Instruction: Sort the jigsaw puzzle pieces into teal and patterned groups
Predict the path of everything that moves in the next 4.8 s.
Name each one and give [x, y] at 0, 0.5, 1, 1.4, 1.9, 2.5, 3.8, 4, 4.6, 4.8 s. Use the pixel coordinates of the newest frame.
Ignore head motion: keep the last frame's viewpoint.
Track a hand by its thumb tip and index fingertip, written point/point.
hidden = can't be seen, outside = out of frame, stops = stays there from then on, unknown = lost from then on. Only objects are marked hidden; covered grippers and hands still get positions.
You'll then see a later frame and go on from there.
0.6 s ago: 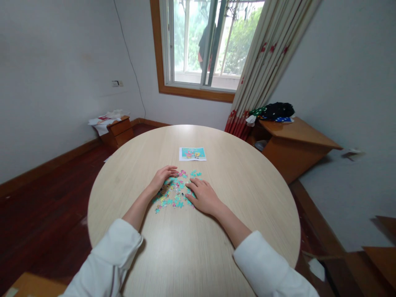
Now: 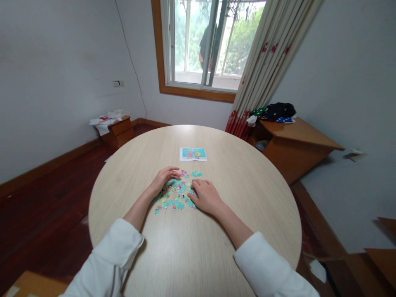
pile of colorful jigsaw pieces: [178, 191] [178, 192] [188, 192] [192, 189] [193, 189] [195, 189] [195, 190] [195, 190] [190, 189] [190, 189]
left hand: [174, 173]/[179, 170] [167, 169]/[172, 166] [164, 167]/[168, 164] [163, 166]/[168, 164] [162, 167]/[166, 164] [163, 168]/[167, 165] [190, 191]/[192, 180] [191, 191]/[194, 182] [179, 174]/[180, 173] [177, 175]/[179, 174]
right hand: [189, 193]/[191, 190] [188, 191]/[187, 186] [160, 218]/[158, 200] [170, 208]/[168, 194] [153, 225]/[151, 205] [166, 214]/[164, 198] [199, 186]/[197, 176] stops

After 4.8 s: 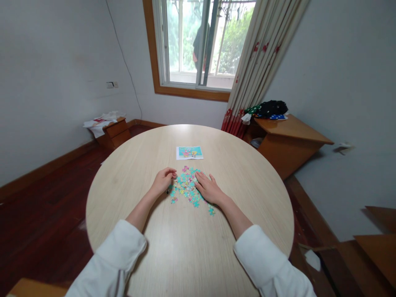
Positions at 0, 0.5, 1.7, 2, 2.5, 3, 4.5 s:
pink jigsaw piece: [184, 170] [184, 170] [184, 170] [186, 170] [186, 169] hidden [155, 175]
left hand: [173, 174]/[176, 173] [172, 175]/[174, 173] [175, 175]/[178, 173] [179, 179]/[186, 169] [182, 176]/[186, 169] [174, 173]/[176, 168] [179, 175]/[184, 170]
right hand: [195, 182]/[193, 174] [195, 182]/[193, 174] [195, 181]/[190, 175] [194, 182]/[189, 177] [194, 182]/[187, 179] [194, 182]/[187, 179] [187, 187]/[182, 179]

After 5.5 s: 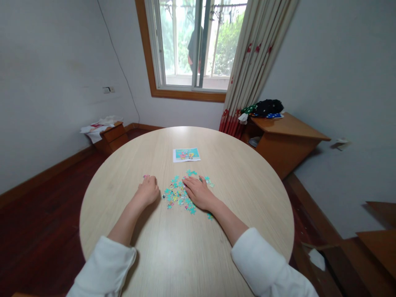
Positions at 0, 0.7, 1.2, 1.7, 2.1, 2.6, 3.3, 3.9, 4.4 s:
pile of colorful jigsaw pieces: [184, 192] [183, 194] [183, 194] [183, 194] [183, 194] [186, 193] [192, 187] [196, 183] [197, 181]
left hand: [154, 185]/[154, 182] [156, 188]/[152, 179] [157, 228]/[152, 210] [187, 250]/[186, 224] [186, 233]/[182, 211] [181, 204]/[175, 190] [185, 187]/[184, 178] [172, 182]/[170, 183] [170, 178]/[167, 182]
right hand: [186, 188]/[180, 182] [185, 189]/[180, 182] [186, 188]/[180, 181] [186, 187]/[180, 181] [187, 186]/[182, 179] [180, 194]/[181, 180] [192, 183]/[194, 173] [184, 195]/[179, 196] [180, 204]/[172, 208]

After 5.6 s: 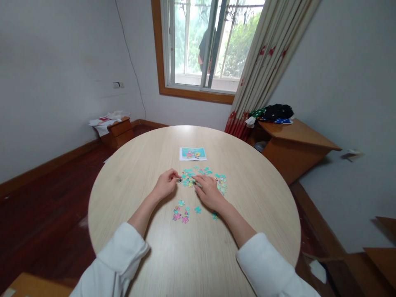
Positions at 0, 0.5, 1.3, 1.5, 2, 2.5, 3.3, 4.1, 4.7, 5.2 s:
jigsaw piece with black spot: [181, 180] [172, 181] [174, 206] stops
teal jigsaw piece: hidden [184, 176] [184, 176] [184, 176] [184, 176] [184, 177] [169, 172] stops
left hand: [177, 179]/[179, 179] [169, 181]/[173, 183] [174, 197]/[174, 197] [180, 193]/[177, 194] [177, 187]/[177, 189] [178, 185]/[184, 185] [179, 183]/[183, 185] [177, 186]/[178, 193] stops
right hand: [197, 186]/[190, 178] [199, 188]/[188, 182] [199, 190]/[188, 182] [199, 191]/[188, 182] [196, 190]/[186, 185] [194, 191]/[183, 191] [205, 183]/[195, 179] [200, 188]/[190, 185] [205, 185]/[195, 177] [200, 189]/[188, 188]

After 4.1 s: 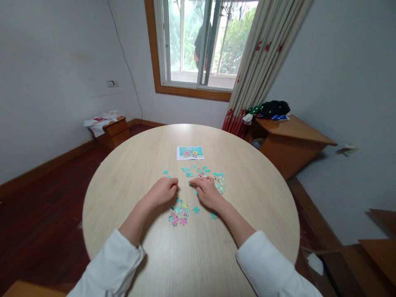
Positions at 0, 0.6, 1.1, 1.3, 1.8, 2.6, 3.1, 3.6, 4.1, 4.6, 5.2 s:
left hand: [175, 187]/[175, 194] [174, 186]/[174, 191] [174, 186]/[177, 192] [176, 188]/[181, 193] [180, 193]/[175, 198] [177, 187]/[182, 193] [174, 185]/[179, 189] [178, 189]/[179, 196] [177, 188]/[180, 194] [181, 193]/[179, 199] [178, 188]/[179, 194]
right hand: [198, 188]/[188, 185] [203, 184]/[192, 177] [197, 190]/[186, 188] [200, 186]/[188, 184] [206, 181]/[197, 181] [204, 183]/[195, 177] [195, 195]/[182, 191] [206, 182]/[199, 172] [195, 194]/[183, 188] [201, 181]/[194, 171] [196, 189]/[185, 188]

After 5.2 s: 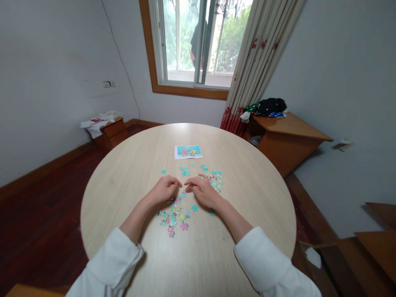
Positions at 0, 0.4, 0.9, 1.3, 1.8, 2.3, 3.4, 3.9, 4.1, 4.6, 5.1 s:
left hand: [176, 186]/[178, 192] [180, 194]/[177, 199] [178, 189]/[178, 194] [176, 188]/[178, 193] [180, 196]/[176, 198] [180, 192]/[175, 195] [183, 195]/[192, 194] [174, 186]/[181, 186] [173, 185]/[180, 186] [173, 184]/[179, 188] [170, 180]/[177, 182]
right hand: [194, 187]/[183, 186] [209, 176]/[203, 181] [203, 181]/[198, 187] [198, 184]/[192, 190] [216, 175]/[211, 182] [214, 176]/[208, 182] [207, 178]/[200, 181] [204, 181]/[197, 183] [202, 182]/[194, 181] [196, 189]/[188, 189] [194, 198]/[185, 201]

